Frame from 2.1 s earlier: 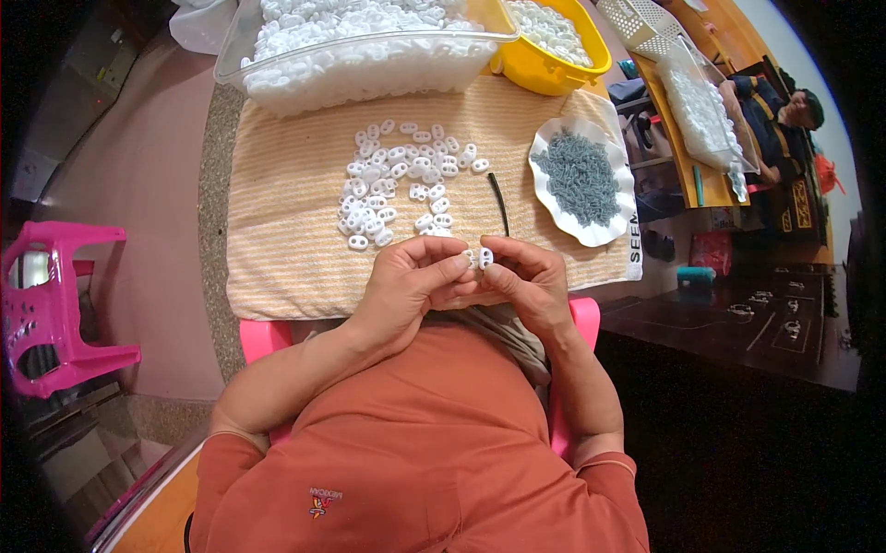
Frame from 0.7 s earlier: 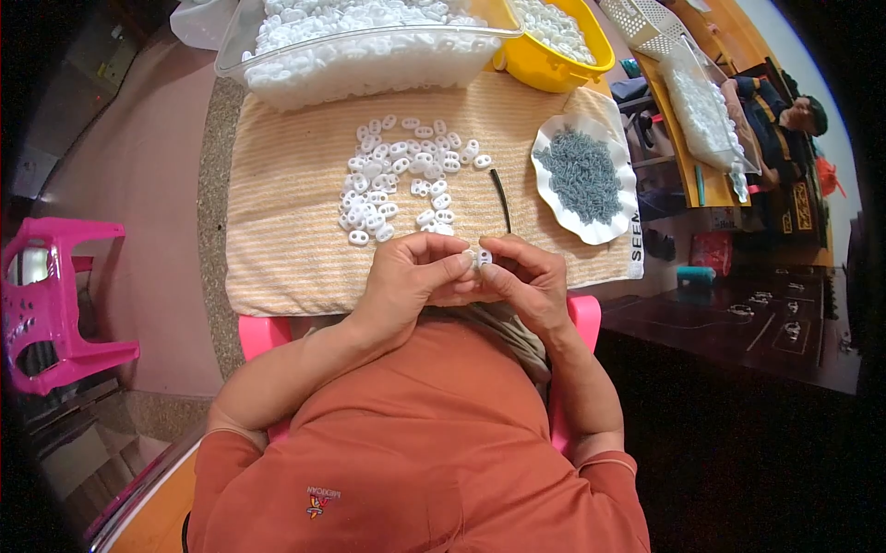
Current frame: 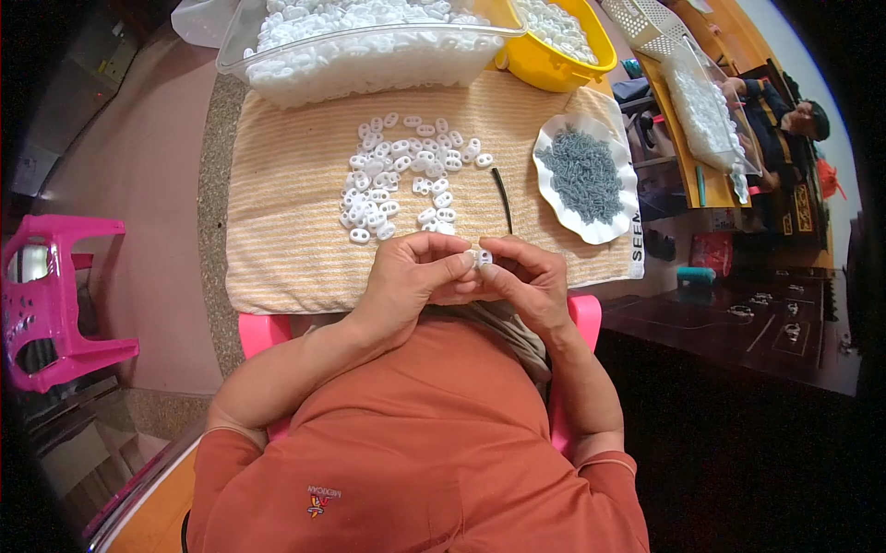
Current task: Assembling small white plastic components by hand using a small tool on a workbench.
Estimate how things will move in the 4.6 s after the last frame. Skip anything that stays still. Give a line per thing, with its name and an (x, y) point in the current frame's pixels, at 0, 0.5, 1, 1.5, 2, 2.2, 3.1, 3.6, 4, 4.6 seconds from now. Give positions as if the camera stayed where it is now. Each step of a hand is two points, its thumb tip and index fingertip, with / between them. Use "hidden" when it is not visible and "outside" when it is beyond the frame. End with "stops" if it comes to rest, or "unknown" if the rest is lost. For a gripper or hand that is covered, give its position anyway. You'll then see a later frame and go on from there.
right hand: (487, 271)/(479, 246) (488, 270)/(479, 247) (489, 269)/(484, 250) (489, 270)/(484, 254) (490, 265)/(489, 249) (504, 256)/(500, 237) (485, 263)/(482, 263) (487, 262)/(484, 261) (487, 263)/(484, 262) (491, 267)/(496, 259)

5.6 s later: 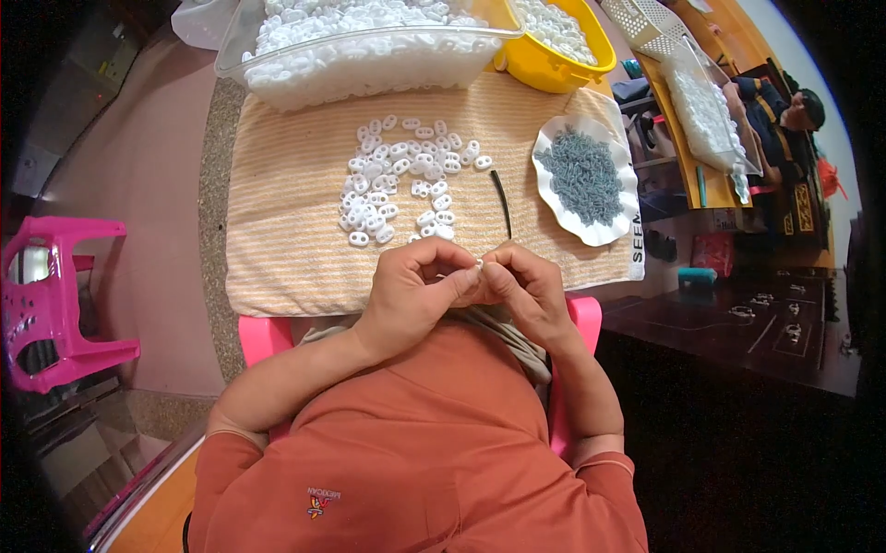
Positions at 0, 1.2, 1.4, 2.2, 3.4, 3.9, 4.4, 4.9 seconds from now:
left hand: (470, 274)/(472, 266) (472, 274)/(471, 264) (472, 273)/(472, 262) (468, 265)/(474, 256) stops
right hand: (490, 267)/(484, 277) (487, 270)/(490, 268) (486, 270)/(486, 271) (486, 271)/(485, 261) (483, 270)/(479, 259) (483, 271)/(479, 250) stops

